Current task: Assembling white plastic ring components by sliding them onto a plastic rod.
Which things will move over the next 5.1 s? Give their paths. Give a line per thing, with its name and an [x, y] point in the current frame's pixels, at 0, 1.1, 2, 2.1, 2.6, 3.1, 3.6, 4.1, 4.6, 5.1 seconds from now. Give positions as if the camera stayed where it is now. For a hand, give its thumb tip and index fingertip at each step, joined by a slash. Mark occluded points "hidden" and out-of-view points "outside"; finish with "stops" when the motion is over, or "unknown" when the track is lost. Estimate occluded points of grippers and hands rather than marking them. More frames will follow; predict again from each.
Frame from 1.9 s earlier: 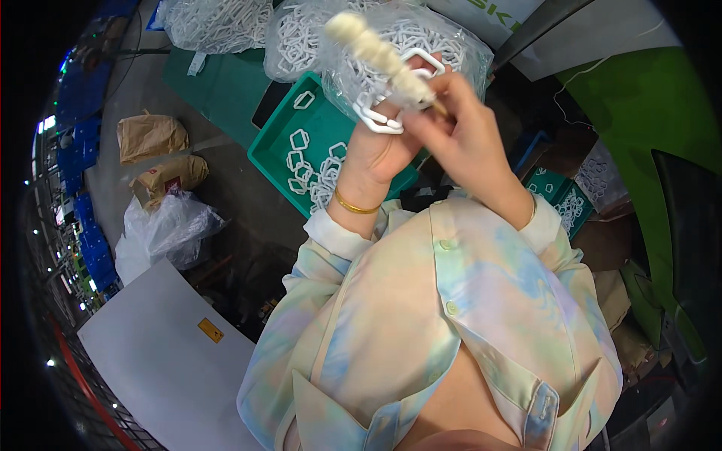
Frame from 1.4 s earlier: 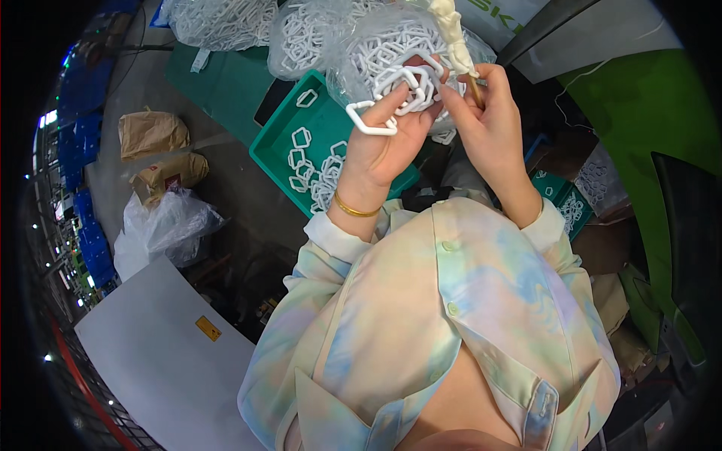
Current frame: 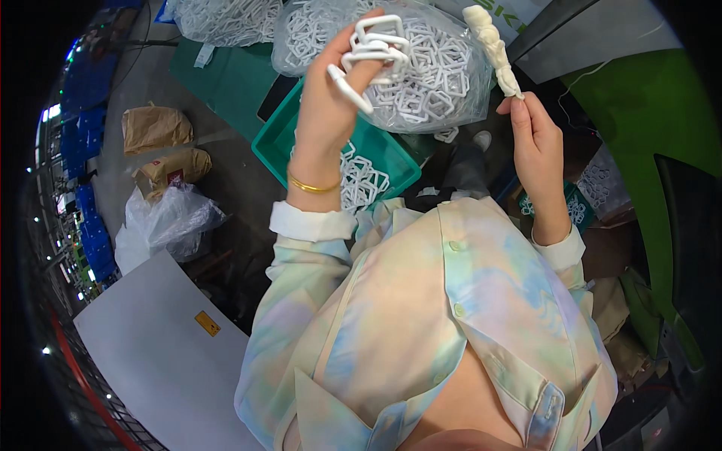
cloth-wrapped wooden stick: [496, 54] [510, 61] [511, 16] [515, 21] [498, 42] [497, 47] [496, 50] [539, 66] [473, 76] [474, 62]
left hand: [379, 54]/[382, 25] [351, 55]/[326, 30] [336, 61]/[325, 49] [335, 55]/[319, 34] [426, 43]/[417, 33] [414, 87]/[403, 57] [439, 136]/[440, 122] [330, 130]/[327, 124] [398, 74]/[401, 66] [419, 68]/[416, 64]
right hand: [514, 99]/[506, 114] [503, 88]/[502, 84] [498, 41]/[504, 48] [504, 49]/[513, 51] [502, 77]/[510, 62] [506, 82]/[514, 68] [502, 89]/[512, 72] [540, 98]/[546, 94] [500, 116]/[492, 111] [498, 97]/[495, 96]

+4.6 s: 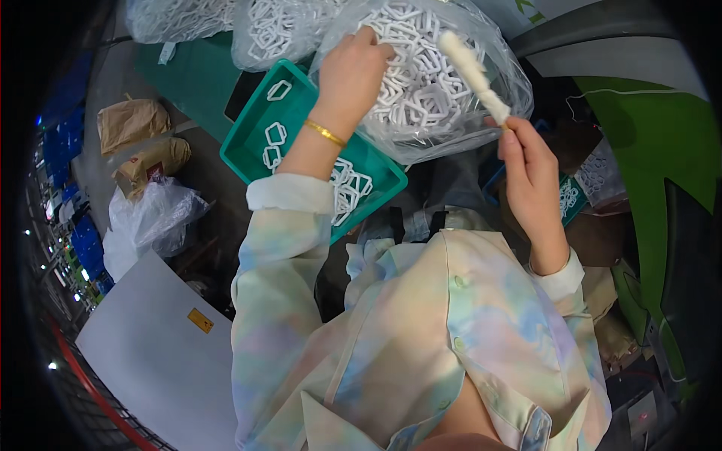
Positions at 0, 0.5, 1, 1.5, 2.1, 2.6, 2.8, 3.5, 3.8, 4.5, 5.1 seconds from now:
cloth-wrapped wooden stick: [476, 79] [478, 59] [526, 65] [527, 73] [528, 80] [514, 85] [507, 85] [498, 86] [486, 87] [362, 118] [425, 56]
bunch of white plastic rings: hidden hidden hidden hidden hidden hidden [310, 138] [323, 108] [344, 140] [325, 115] [396, 123]
left hand: [382, 66]/[385, 56] [407, 68]/[404, 61] [416, 105]/[419, 84] [406, 72]/[404, 50] [282, 149]/[269, 137] [336, 154]/[326, 145] [314, 142]/[308, 137] [317, 110]/[309, 102] [342, 146]/[339, 129] [324, 121]/[326, 105] [392, 132]/[398, 111]
right hand: [506, 133]/[497, 123] [505, 107]/[500, 104] [542, 117]/[528, 110] [544, 124]/[528, 116] [544, 137]/[529, 125] [528, 145]/[516, 132] [523, 144]/[511, 132] [516, 145]/[505, 133] [510, 143]/[501, 130] [414, 164]/[406, 154] [399, 172]/[417, 135]

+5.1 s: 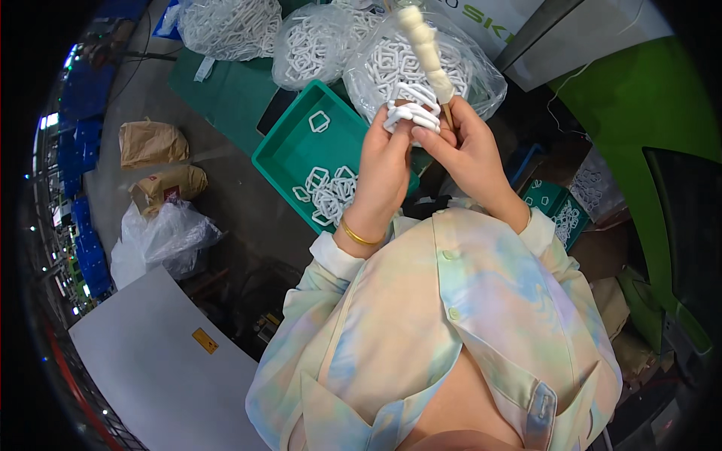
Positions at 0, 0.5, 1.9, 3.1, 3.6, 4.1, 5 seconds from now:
cloth-wrapped wooden stick: [429, 59] [416, 92] [467, 53] [518, 72] [491, 78] [487, 78] [387, 75]
bunch of white plastic rings: hidden hidden hidden hidden hidden [348, 157] [335, 139]
left hand: [409, 114]/[412, 101] [410, 103]/[415, 90] [410, 98]/[426, 74] [323, 137]/[319, 119] [371, 199]/[375, 179] [345, 156]/[341, 152] [335, 124]/[340, 116]
right hand: [416, 137]/[427, 116] [445, 134]/[449, 130] [457, 105]/[472, 99] [530, 112]/[520, 123] [509, 116]/[501, 128] [506, 115]/[500, 128] [403, 126]/[418, 127]

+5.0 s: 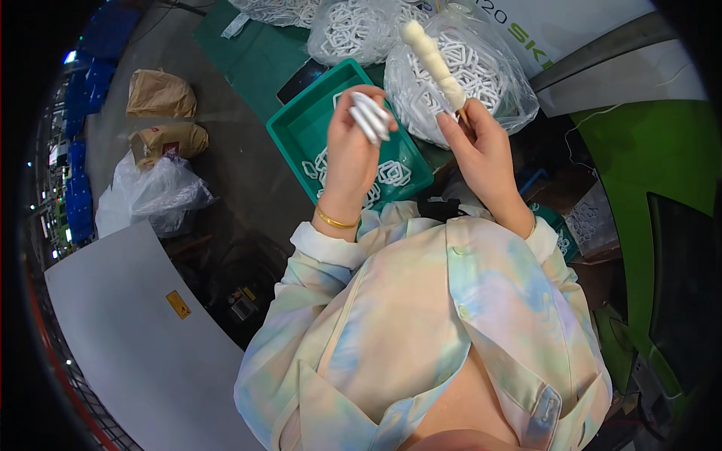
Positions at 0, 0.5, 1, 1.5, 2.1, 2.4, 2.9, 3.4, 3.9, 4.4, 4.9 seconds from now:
cloth-wrapped wooden stick: [435, 68] [417, 95] [439, 75] [432, 85] [437, 72] [436, 71] [502, 62] [457, 93] [471, 86] [543, 73] [545, 77]
bunch of white plastic rings: [370, 117] [396, 115] [435, 124] [428, 122] [432, 115] [423, 112] [436, 102] [434, 106] [429, 98] [457, 62] hidden
left hand: [374, 102]/[380, 95] [397, 104]/[413, 88] [436, 103]/[455, 95] [427, 112]/[432, 102] [444, 101]/[463, 98] [433, 97]/[457, 91] [434, 97]/[446, 83] [437, 93]/[448, 75] [431, 81]/[448, 65] [454, 66]/[478, 35] [392, 41]/[402, 25]
right hand: [440, 120]/[452, 124] [451, 138]/[442, 138] [435, 144]/[451, 121] [454, 139]/[463, 136] [448, 129]/[455, 117] [445, 127]/[468, 106] [483, 109]/[500, 102] [482, 135]/[481, 141] [495, 132]/[490, 139] [550, 117]/[536, 123] [550, 119]/[537, 124]

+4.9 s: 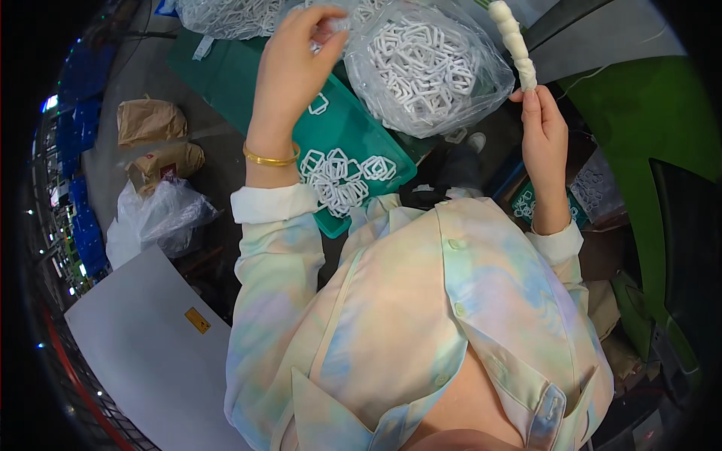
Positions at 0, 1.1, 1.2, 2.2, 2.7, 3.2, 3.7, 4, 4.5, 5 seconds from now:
cloth-wrapped wooden stick: [514, 46] [492, 59] [493, 59] [419, 88] [405, 61] [405, 123] [418, 74] [397, 65] [430, 43] [366, 117]
bunch of white plastic rings: hidden [341, 162] [343, 161] [365, 94] [410, 109] [380, 96] [382, 101] [398, 113] [400, 104] [394, 87]
left hand: [337, 41]/[345, 22] [339, 162]/[339, 152] [338, 162]/[339, 152] [358, 95]/[364, 77] [402, 105]/[397, 80] [386, 95]/[396, 88] [389, 90]/[403, 86] [405, 93]/[427, 85] [395, 91]/[419, 77] [385, 85]/[404, 72]
right hand: [527, 92]/[514, 99] [510, 103]/[500, 113] [510, 103]/[500, 113] [439, 134]/[442, 125] [414, 131]/[432, 108] [447, 147]/[453, 148] [451, 112]/[459, 116] [418, 119]/[422, 108] [428, 108]/[449, 92] [415, 145]/[417, 141]

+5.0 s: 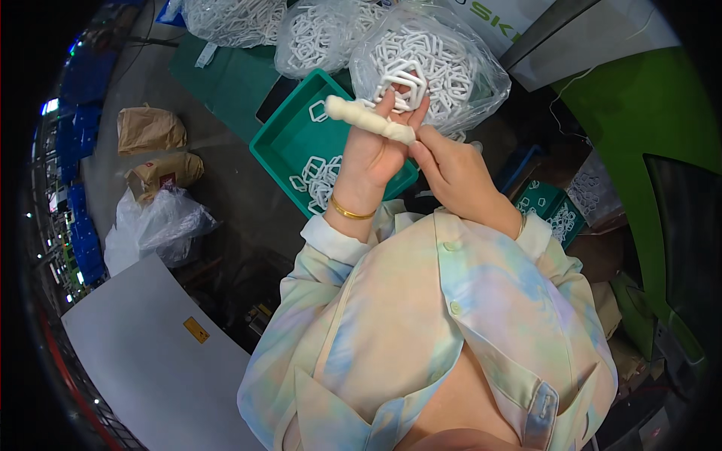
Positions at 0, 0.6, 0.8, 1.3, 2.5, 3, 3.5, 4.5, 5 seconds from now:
cloth-wrapped wooden stick: [371, 120] [407, 92] [442, 66] [503, 48] [485, 54] [487, 60] [482, 58] [387, 93] [426, 55]
bunch of white plastic rings: [397, 92] [385, 101] [387, 100] [415, 52] hidden hidden hidden hidden hidden
bunch of white plastic rings: hidden hidden hidden hidden [341, 166] [326, 110] [355, 171] [365, 97] [407, 104]
left hand: [389, 90]/[406, 79] [384, 91]/[395, 73] [387, 93]/[398, 70] [406, 53]/[424, 31] [338, 167]/[333, 156] [324, 111]/[312, 111] [351, 171]/[353, 161] [373, 103]/[365, 84] [411, 105]/[408, 90]
right hand: [419, 146]/[420, 143] [442, 126]/[446, 133] [467, 107]/[465, 115] [518, 89]/[509, 101] [504, 95]/[497, 109] [506, 100]/[499, 113] [501, 96]/[496, 109] [422, 131]/[420, 135] [415, 128]/[424, 108]

